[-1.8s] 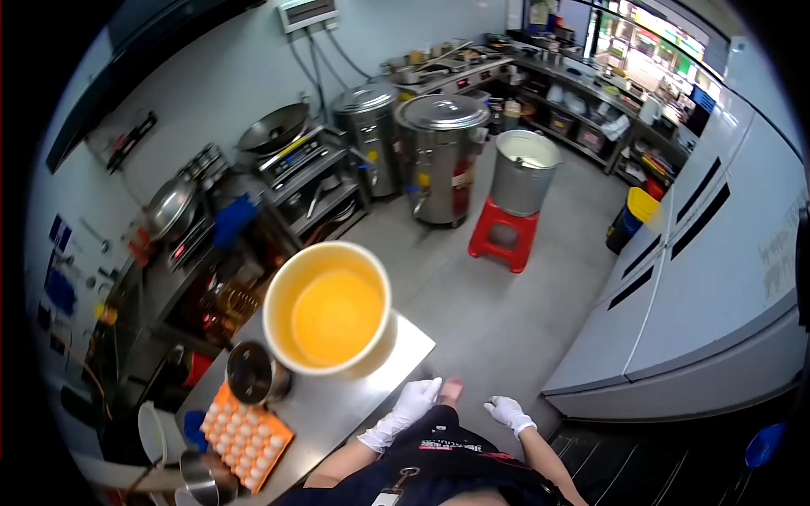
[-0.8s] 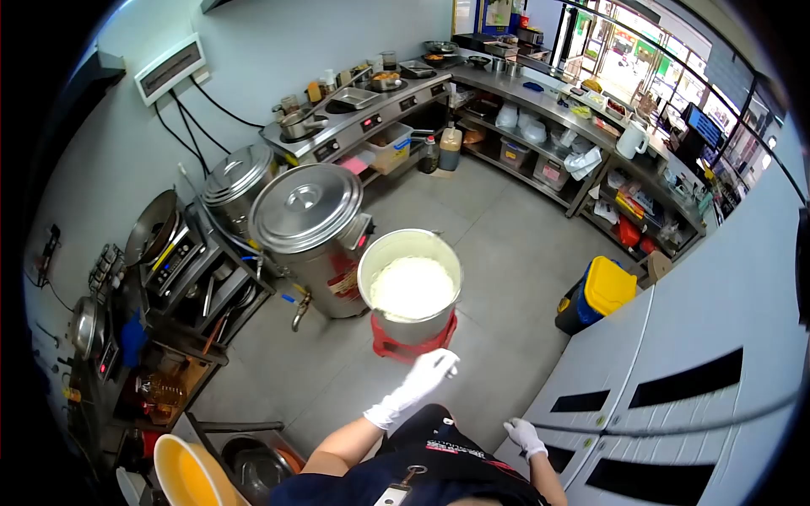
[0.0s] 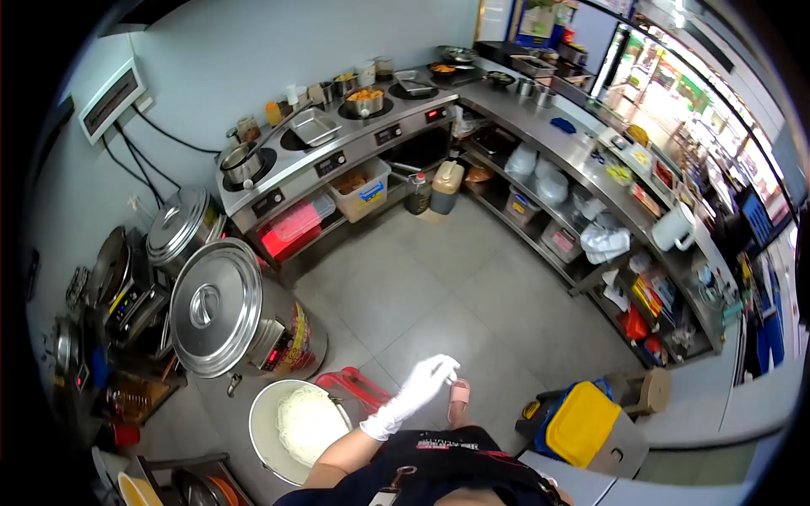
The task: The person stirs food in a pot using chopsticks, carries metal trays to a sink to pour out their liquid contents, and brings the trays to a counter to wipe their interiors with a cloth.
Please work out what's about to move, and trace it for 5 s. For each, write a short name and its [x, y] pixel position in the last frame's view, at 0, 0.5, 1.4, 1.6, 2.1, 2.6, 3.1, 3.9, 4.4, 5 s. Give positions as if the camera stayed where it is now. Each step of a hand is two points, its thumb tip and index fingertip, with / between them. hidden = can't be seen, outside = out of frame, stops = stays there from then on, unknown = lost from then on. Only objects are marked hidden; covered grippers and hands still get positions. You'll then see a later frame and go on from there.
steel saucepan with orange food: [364, 101] [364, 101] [364, 101] [364, 101] [364, 98] [363, 103] [366, 101] [317, 99] [305, 113] [302, 109]
pair of long brown chopsticks: hidden [425, 80] [425, 80] [425, 80] [417, 59] [428, 59] [441, 60] [379, 75] [341, 103] [344, 103]
left hand: [449, 364]/[456, 368] [411, 246]/[417, 252] [351, 115]/[352, 122] [352, 112]/[356, 120] [368, 96]/[371, 103] [368, 99]/[372, 103] [381, 96]/[381, 99] [346, 93]/[345, 96] [329, 106]/[328, 109] [327, 103]/[325, 106]
right hand: [522, 464]/[525, 467] [516, 257]/[517, 260] [449, 117]/[451, 116] [439, 96]/[446, 95] [433, 51]/[434, 54] [412, 60]/[412, 60] [437, 58]/[436, 61] [368, 72]/[364, 68] [350, 105]/[345, 97] [348, 105]/[342, 96]

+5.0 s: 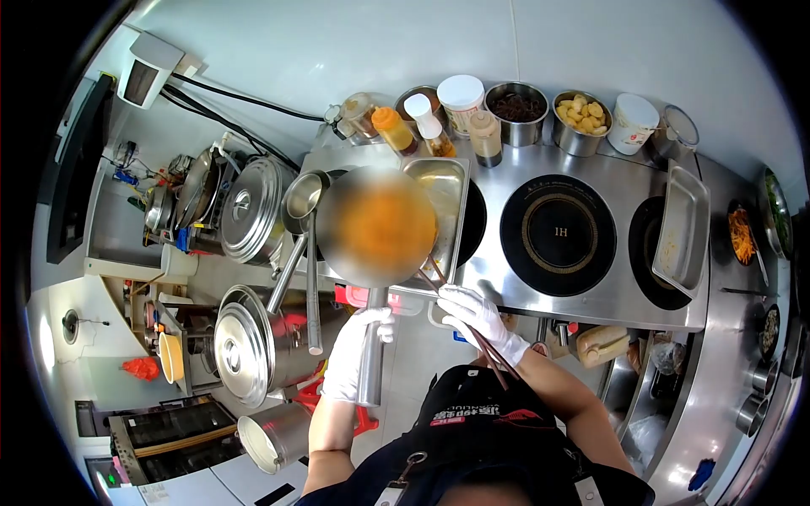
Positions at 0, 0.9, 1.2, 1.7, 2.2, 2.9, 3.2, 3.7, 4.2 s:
steel saucepan with orange food: [383, 228] [381, 228] [382, 224] [380, 224] [401, 227] [640, 204] [673, 204] [680, 195] [682, 195]
pair of long brown chopsticks: [453, 299] [461, 308] [461, 307] [458, 306] [472, 317] [645, 314] [671, 297] [678, 290] [680, 287]
left hand: [385, 313]/[384, 311] [383, 311]/[381, 312] [384, 308]/[382, 310] [381, 307]/[378, 309] [387, 323]/[395, 320] [627, 301]/[624, 298] [679, 277]/[672, 276] [691, 261]/[685, 260] [695, 257]/[691, 255]
right hand: [445, 322]/[442, 304] [445, 323]/[443, 303] [446, 321]/[445, 300] [444, 319]/[443, 299] [461, 325]/[458, 304] [647, 342]/[662, 327] [676, 322]/[693, 308] [686, 312]/[705, 305] [690, 311]/[708, 304]

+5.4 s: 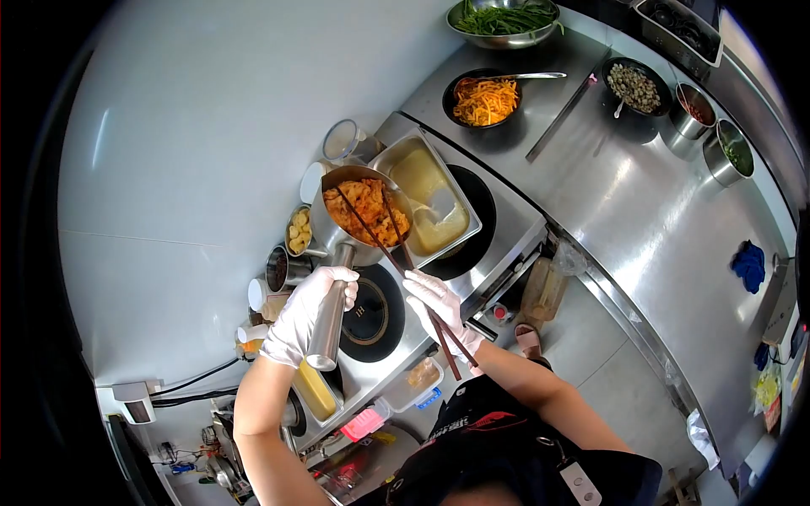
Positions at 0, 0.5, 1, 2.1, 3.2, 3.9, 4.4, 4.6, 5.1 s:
steel saucepan with orange food: [361, 213] [365, 210] [368, 209] [375, 204] [374, 207] [374, 206] [376, 206] [371, 216] [350, 305]
pair of long brown chopsticks: [410, 275] [410, 276] [413, 278] [418, 276] hidden [421, 280] [422, 278] [415, 288] [404, 343]
left hand: [356, 274]/[348, 280] [362, 269]/[354, 274] [370, 261]/[364, 266] [384, 259]/[378, 264] [386, 264]/[380, 267] [386, 261]/[384, 267] [385, 261]/[381, 266] [360, 289]/[355, 294] [365, 373]/[373, 365]

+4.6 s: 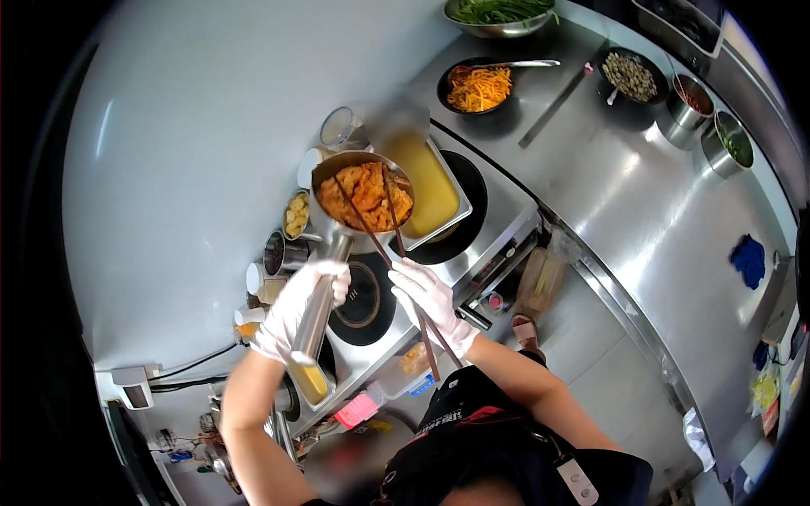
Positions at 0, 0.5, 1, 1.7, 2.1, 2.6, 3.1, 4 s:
steel saucepan with orange food: [362, 199] [342, 289] [346, 281] stops
pair of long brown chopsticks: [402, 269] [391, 325] [368, 304] [358, 289] [358, 289] [358, 289] hidden hidden
rectangular steel tray: [308, 374] [308, 374] [308, 374] [318, 354] [332, 380] [369, 435] outside outside
rectangular steel tray: [421, 185] [421, 185] [421, 185] [421, 185] [427, 174] [439, 190] [428, 378] outside
left hand: [345, 267]/[341, 273] [353, 355]/[362, 348] [346, 353]/[360, 355] [330, 390]/[336, 386] [352, 417]/[352, 411] [397, 469]/[397, 462] outside outside
right hand: [397, 291]/[394, 276] [396, 355]/[383, 339] [363, 322]/[347, 313] [459, 229]/[466, 231] [474, 195]/[474, 192] [505, 198]/[501, 189] [489, 383]/[483, 370] outside

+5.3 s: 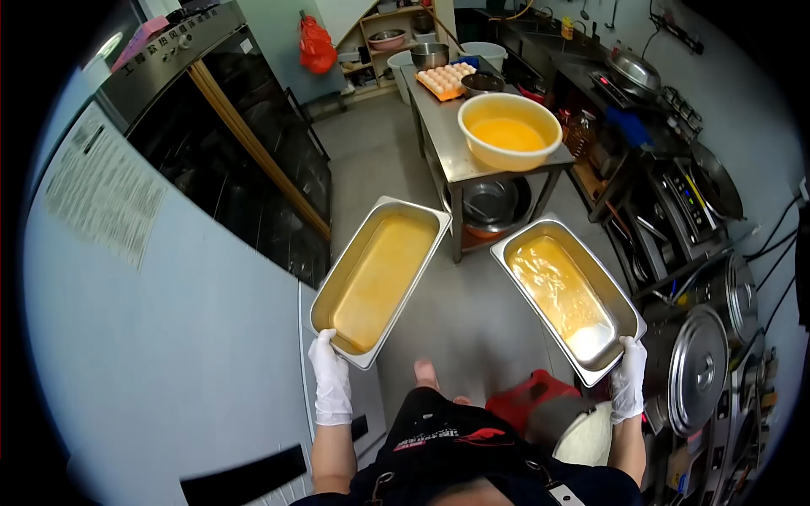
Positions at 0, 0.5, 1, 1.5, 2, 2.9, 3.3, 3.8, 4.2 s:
rectangular steel tray: [380, 280] [341, 140] [323, 95] [332, 61] [372, 38] [453, 19] [490, 18] [523, 20] [532, 25]
rectangular steel tray: [567, 299] [475, 149] [405, 76] [405, 40] [443, 32] [496, 27] [536, 31] [557, 44] [562, 40]
left hand: [330, 329]/[332, 326] [309, 169]/[310, 170] [299, 109]/[301, 111] [311, 69]/[313, 70] [351, 41]/[352, 43] [435, 16]/[437, 17] [474, 14]/[475, 15] [506, 14]/[507, 16] [517, 18]/[518, 20]
right hand: [622, 339]/[619, 327] [521, 157]/[520, 154] [436, 68]/[436, 68] [421, 35]/[423, 36] [449, 29]/[451, 30] [495, 28]/[497, 30] [535, 32]/[538, 33] [561, 46]/[563, 48] [566, 42]/[568, 43]

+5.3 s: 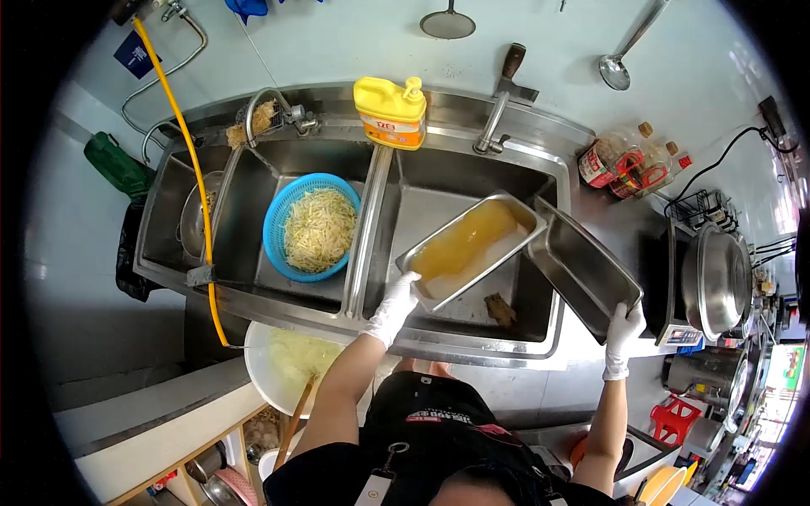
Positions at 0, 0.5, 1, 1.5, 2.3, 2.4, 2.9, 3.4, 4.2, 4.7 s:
rectangular steel tray: [470, 249] [455, 268] [423, 257] [452, 236] [477, 259] [478, 265] [474, 289] [482, 296] [481, 306] [462, 325]
rectangular steel tray: [583, 267] [597, 275] [592, 282] [591, 291] [592, 308] [592, 311] [592, 307] [589, 308] [593, 297] [579, 310]
left hand: [417, 274]/[417, 268] [401, 281]/[400, 278] [381, 258]/[380, 254] [421, 241]/[416, 241] [436, 290]/[433, 296] [436, 297]/[432, 304] [426, 321]/[426, 330] [430, 328]/[432, 338] [430, 342]/[430, 353] [415, 350]/[416, 362]
right hand: [625, 304]/[627, 290] [635, 317]/[638, 305] [627, 321]/[633, 309] [627, 327]/[630, 316] [624, 344]/[624, 348] [625, 346]/[626, 352] [619, 346]/[625, 343] [613, 346]/[619, 347] [620, 337]/[625, 343] [615, 337]/[617, 343]

